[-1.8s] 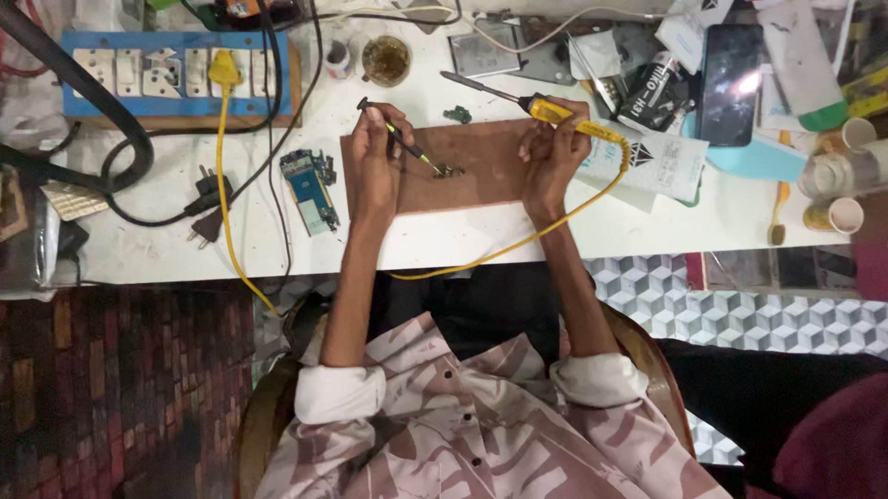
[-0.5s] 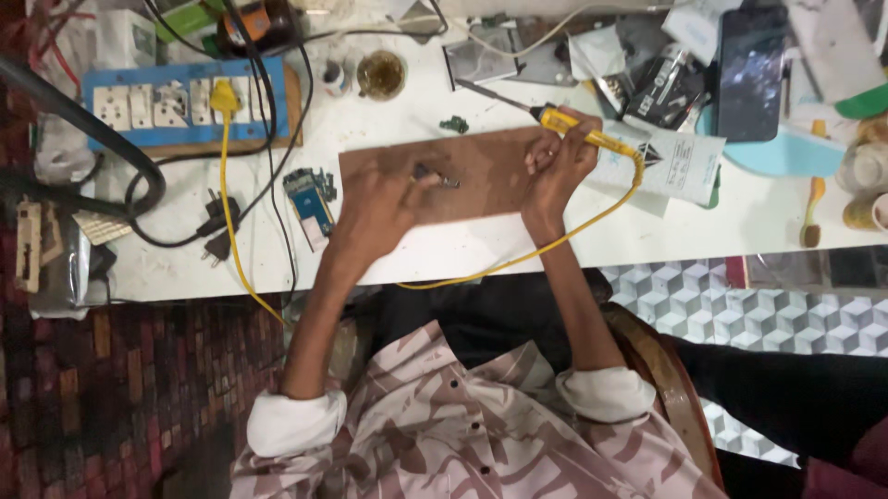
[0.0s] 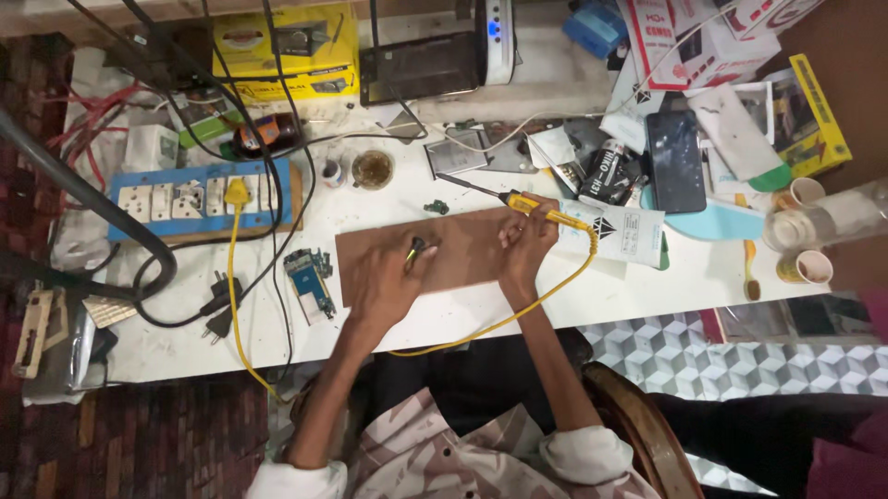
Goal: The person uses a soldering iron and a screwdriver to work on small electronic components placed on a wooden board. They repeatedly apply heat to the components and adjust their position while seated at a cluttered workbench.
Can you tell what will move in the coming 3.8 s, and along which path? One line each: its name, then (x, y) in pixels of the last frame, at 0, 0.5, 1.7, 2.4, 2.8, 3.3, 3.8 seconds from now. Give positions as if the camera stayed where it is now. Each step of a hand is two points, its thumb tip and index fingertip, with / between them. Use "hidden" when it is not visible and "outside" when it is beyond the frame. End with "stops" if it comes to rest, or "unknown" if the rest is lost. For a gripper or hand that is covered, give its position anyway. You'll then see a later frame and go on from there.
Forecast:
yellow soldering iron: (516, 202) (517, 195) (516, 198) (518, 194) (518, 193) (527, 212) (518, 230)
black and green screwdriver: (413, 251) hidden (382, 270) hidden hidden (342, 255) (356, 237)
left hand: (429, 252)/(417, 248) (411, 269)/(426, 229) (371, 245)/(400, 248) (416, 270)/(422, 235) (415, 260)/(418, 231) (317, 240)/(345, 228) (313, 227)/(346, 230)
right hand: (549, 201)/(526, 201) (544, 199)/(520, 196) (547, 198)/(521, 197) (546, 197)/(522, 194) (544, 195)/(519, 191) (558, 200)/(538, 198) (552, 214)/(530, 224)

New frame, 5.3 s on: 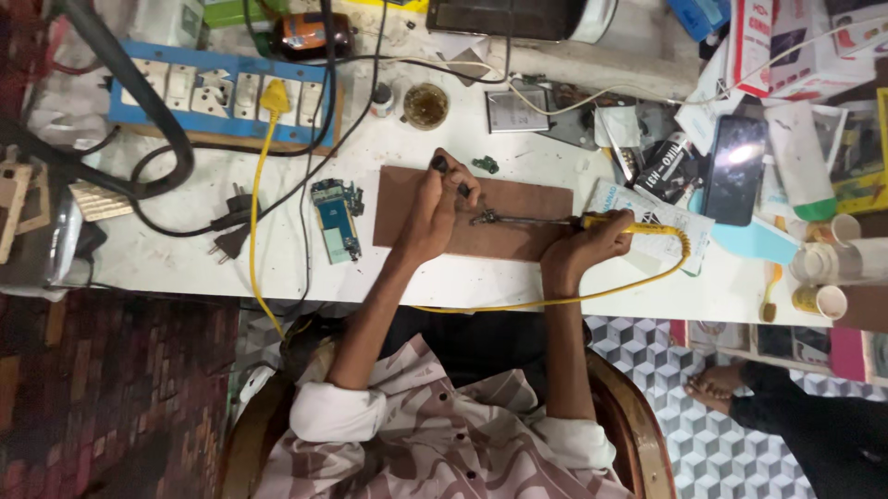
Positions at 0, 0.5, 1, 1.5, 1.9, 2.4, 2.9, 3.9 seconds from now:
yellow soldering iron: (586, 222) (585, 222) (583, 223) (571, 215) (575, 220) (584, 199) (583, 209) (553, 174)
black and green screwdriver: (458, 184) (457, 183) (458, 189) (458, 181) (464, 187) (466, 184) (463, 180) (456, 203)
right hand: (627, 209)/(603, 228) (631, 213)/(600, 225) (628, 210)/(595, 225) (591, 193)/(582, 203) (579, 204)/(577, 222) (591, 219)/(591, 204) (613, 216)/(593, 218) (581, 174)/(566, 170)

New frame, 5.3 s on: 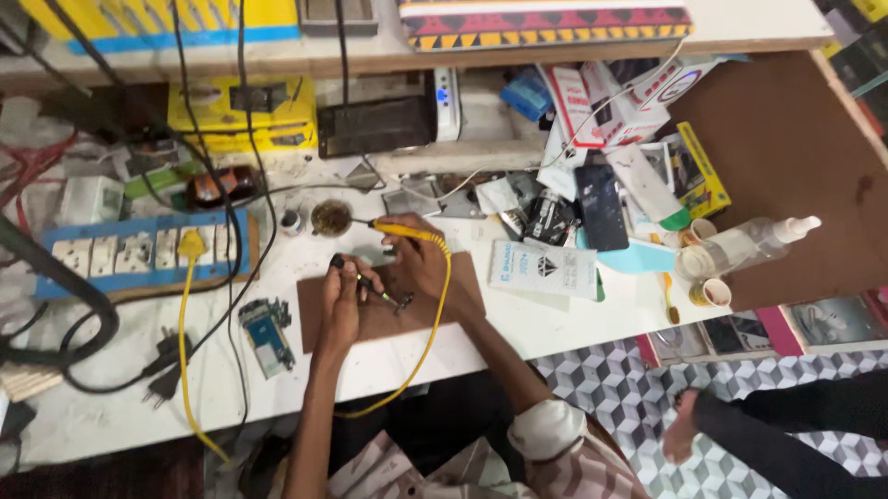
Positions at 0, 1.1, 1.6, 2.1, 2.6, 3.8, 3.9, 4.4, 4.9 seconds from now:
yellow soldering iron: (387, 227) (449, 239) (480, 251) (483, 258) stops
left hand: (347, 263)/(362, 270) (352, 258)/(369, 265) (331, 255)/(353, 259) (326, 260)/(345, 263) (347, 265)/(363, 271) stops
right hand: (397, 237)/(382, 224) (472, 234)/(462, 233) (509, 228)/(493, 242) (513, 235)/(497, 248) (512, 240)/(499, 255) (515, 241)/(501, 254) (515, 240)/(501, 255) (511, 242)/(494, 256) (508, 244)/(493, 257)

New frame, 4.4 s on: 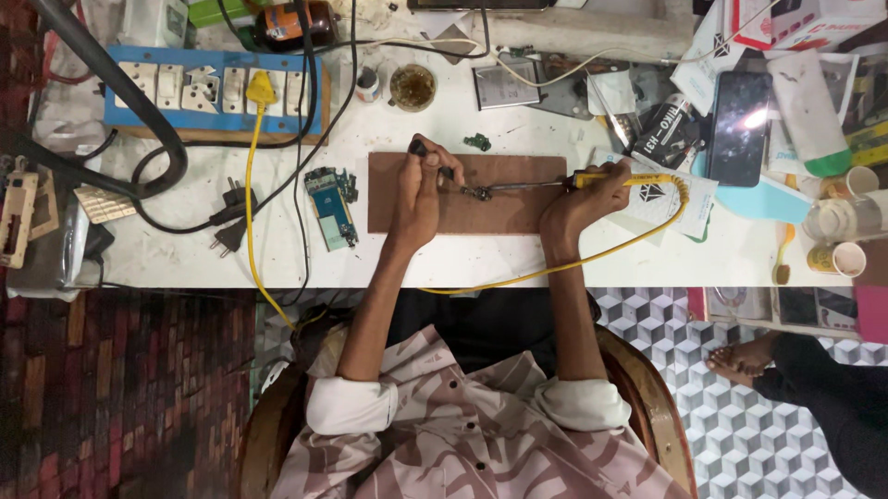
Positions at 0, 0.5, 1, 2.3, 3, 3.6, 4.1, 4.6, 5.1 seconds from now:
yellow soldering iron: (579, 180) (577, 181) (573, 180) (543, 178) (533, 181) (530, 181) (536, 193) (537, 208) (532, 133)
right hand: (629, 165)/(599, 177) (623, 166)/(596, 178) (621, 155)/(588, 178) (520, 174)/(534, 172) (521, 182)/(529, 186) (518, 186)/(535, 180) (523, 187)/(537, 191) (524, 189)/(541, 207) (540, 149)/(542, 131)

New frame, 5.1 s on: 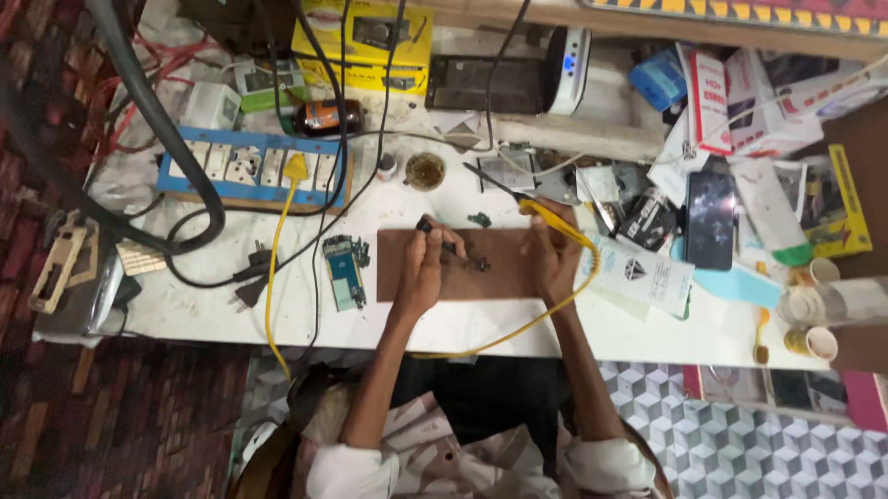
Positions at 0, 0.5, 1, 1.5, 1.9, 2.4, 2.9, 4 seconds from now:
yellow soldering iron: (530, 205) (497, 191) (486, 194) (481, 197) (504, 197) (578, 252) (586, 249) (579, 264)
right hand: (537, 219)/(539, 204) (502, 211)/(500, 189) (498, 211)/(488, 189) (500, 212)/(484, 189) (515, 214)/(509, 202) (620, 260)/(596, 249) (621, 247)/(594, 252) (615, 250)/(593, 262)

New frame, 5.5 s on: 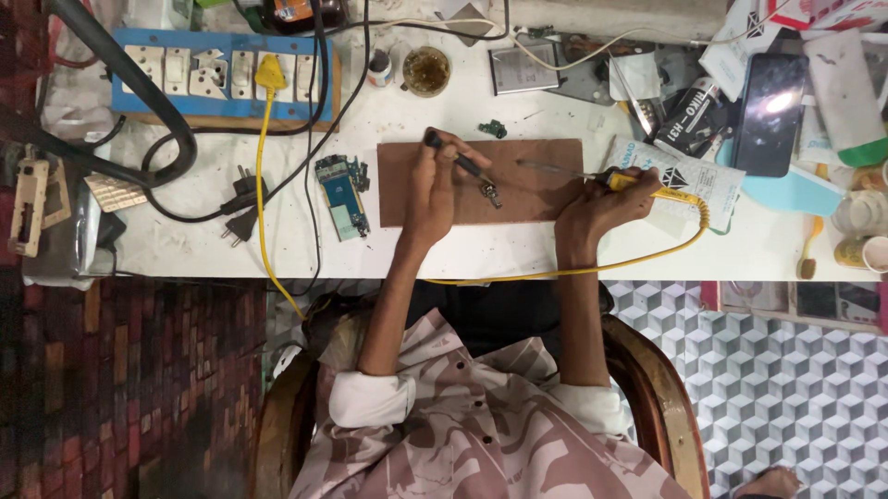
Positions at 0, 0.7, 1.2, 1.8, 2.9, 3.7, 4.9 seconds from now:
yellow soldering iron: (613, 182) (594, 187) (590, 185) (591, 187) (589, 192) (588, 204) (587, 209)
right hand: (657, 173)/(630, 180) (642, 169)/(613, 183) (636, 164)/(607, 179) (632, 165)/(604, 181) (630, 168)/(599, 183) (626, 183)/(611, 203) (620, 188)/(596, 205)

